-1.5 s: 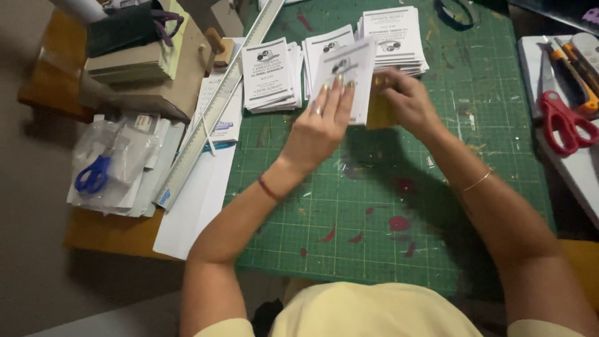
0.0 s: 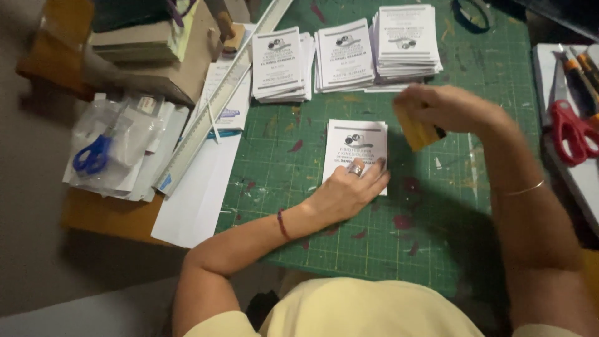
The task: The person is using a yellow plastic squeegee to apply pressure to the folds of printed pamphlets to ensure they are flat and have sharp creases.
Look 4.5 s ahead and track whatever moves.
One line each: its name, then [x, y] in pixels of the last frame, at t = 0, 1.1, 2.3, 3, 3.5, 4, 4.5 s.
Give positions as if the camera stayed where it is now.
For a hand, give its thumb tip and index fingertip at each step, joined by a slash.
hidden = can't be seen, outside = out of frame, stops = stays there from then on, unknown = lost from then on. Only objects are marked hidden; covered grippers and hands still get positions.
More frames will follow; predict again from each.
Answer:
yellow plastic squeegee: [418, 122] [416, 123] [381, 122] [383, 126] [370, 141] [366, 182] [367, 193]
bunch of white printed pamphlets: [356, 157] [353, 154] [344, 150] [347, 153] stops
left hand: [372, 184]/[386, 172] [375, 187]/[380, 167] [369, 186]/[368, 166] [361, 116]/[366, 102] [377, 127]/[382, 101] stops
right hand: [408, 110]/[399, 106] [409, 117]/[409, 112] [383, 128]/[396, 120] [383, 128]/[382, 125] [379, 146]/[372, 140] [380, 188]/[367, 178] [383, 200]/[368, 189]

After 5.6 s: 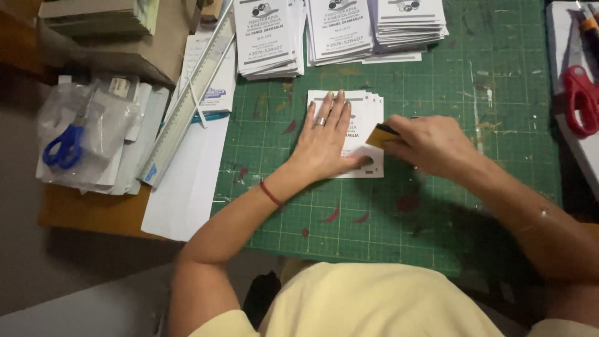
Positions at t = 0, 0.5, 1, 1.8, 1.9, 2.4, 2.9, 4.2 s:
yellow plastic squeegee: [386, 138] [375, 94] [403, 81] [409, 111] [408, 113] [405, 121] [394, 116] [436, 69]
bunch of white printed pamphlets: [345, 134] [345, 134] [347, 135] [346, 140] [346, 141] [344, 143] [342, 140] [355, 81]
left hand: [366, 164]/[350, 106] [372, 162]/[348, 101] [370, 159]/[351, 104] [359, 184]/[351, 118] [359, 183]/[352, 117] [355, 190]/[357, 122] [359, 194]/[356, 121] [315, 106]/[324, 76]
right hand: [385, 150]/[396, 132] [369, 94]/[389, 85] [392, 76]/[405, 62] [393, 108]/[408, 96] [391, 110]/[405, 98] [387, 114]/[396, 102] [382, 110]/[385, 98] [441, 53]/[448, 32]

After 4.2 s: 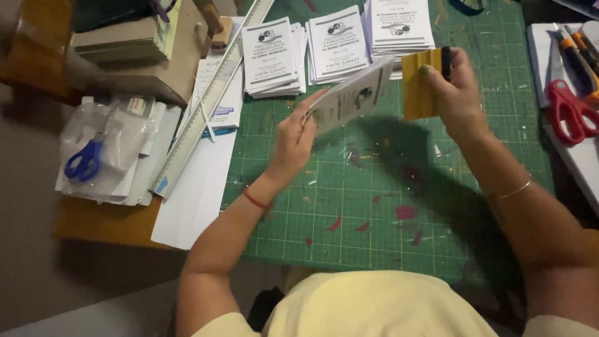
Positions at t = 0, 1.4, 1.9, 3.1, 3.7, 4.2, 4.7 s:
yellow plastic squeegee: [424, 84] [401, 107] stops
bunch of white printed pamphlets: [350, 96] [274, 53] [272, 59] stops
left hand: [314, 120]/[322, 92] [273, 61]/[278, 41] [328, 76]/[296, 44] [353, 35]/[348, 26] [355, 40]/[349, 24] [350, 50]/[352, 28] [342, 46]/[356, 24]
right hand: [427, 70]/[433, 52] [403, 99]/[403, 79] stops

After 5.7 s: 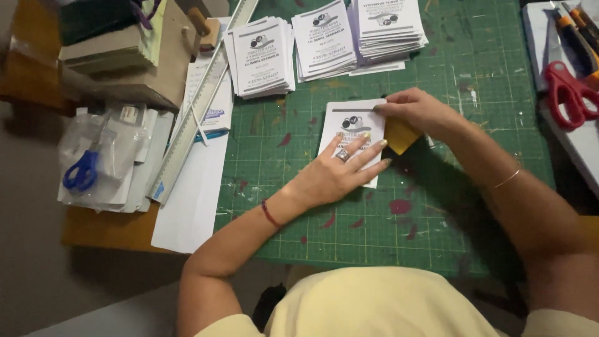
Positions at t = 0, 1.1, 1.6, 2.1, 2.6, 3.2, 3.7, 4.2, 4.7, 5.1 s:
yellow plastic squeegee: [402, 131] [403, 107] [404, 101] [382, 106] [372, 117] [365, 172] [369, 179] [387, 137] [371, 133] [371, 102]
bunch of white printed pamphlets: [352, 142] [339, 149] [337, 147] stops
left hand: [372, 177]/[387, 160] [367, 192]/[372, 152] [364, 188]/[364, 153] [340, 131]/[350, 113] [351, 123]/[368, 110] [350, 125]/[367, 111] [346, 123]/[365, 111] [361, 197]/[367, 175] [359, 194]/[359, 182] [356, 191]/[363, 177]
right hand: [374, 111]/[374, 117] [404, 103]/[402, 73] [406, 99]/[397, 79] [381, 113]/[385, 103] [366, 124]/[367, 121] [375, 173]/[371, 169] [379, 184]/[371, 174] [391, 143]/[394, 128] [373, 144]/[381, 124] [368, 111]/[383, 92]

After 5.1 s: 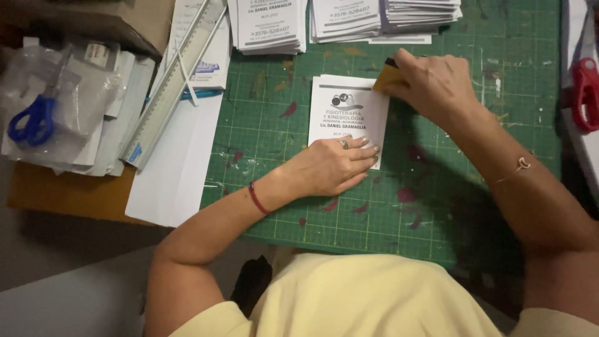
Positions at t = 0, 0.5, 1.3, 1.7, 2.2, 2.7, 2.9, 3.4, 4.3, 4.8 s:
yellow plastic squeegee: [390, 79] [389, 64] [397, 103] [391, 106] [396, 68] [427, 79] [424, 82] [418, 89] [416, 97] [405, 98]
left hand: [365, 175]/[374, 160] [365, 176]/[373, 160] [366, 174]/[374, 157] [365, 173]/[375, 157] [365, 172]/[374, 156] [363, 164]/[376, 134] [349, 152]/[355, 115] [353, 154]/[356, 116] [339, 119]/[342, 77] [349, 130]/[356, 75]
right hand: [385, 87]/[405, 68] [385, 74]/[403, 55] [394, 119]/[410, 96] [391, 122]/[405, 99] [391, 75]/[410, 58] [414, 79]/[430, 52] [409, 85]/[427, 64] [402, 90]/[417, 77] [393, 105]/[411, 79] [384, 103]/[394, 79]

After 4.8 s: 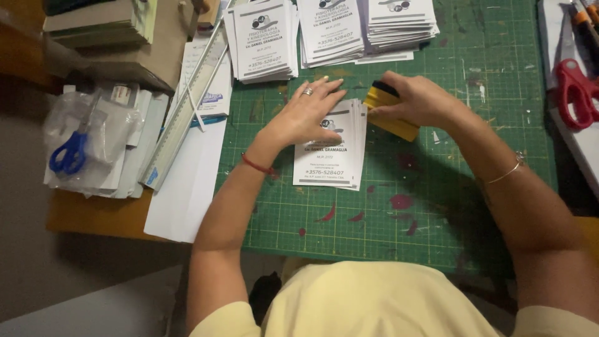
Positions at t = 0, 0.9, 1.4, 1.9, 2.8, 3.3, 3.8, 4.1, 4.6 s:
yellow plastic squeegee: [391, 110] [387, 108] [387, 112] [386, 113] [385, 112] [386, 114] [388, 111] [397, 100] [408, 86]
bunch of white printed pamphlets: [329, 143] [258, 53] [259, 45] [261, 39] stops
bunch of white printed pamphlets: [330, 24] [330, 24] [330, 24] [330, 24] [330, 24] [333, 26] [331, 11] [338, 40] [334, 129]
left hand: [342, 144]/[345, 94] [246, 1]/[250, 7] unknown
right hand: [372, 116]/[380, 94] [374, 106]/[377, 90] [373, 113]/[377, 100] [372, 113]/[375, 96] [369, 112]/[374, 97] [373, 111]/[377, 98] [373, 108]/[376, 94] [382, 95]/[380, 80] [399, 84]/[401, 51]

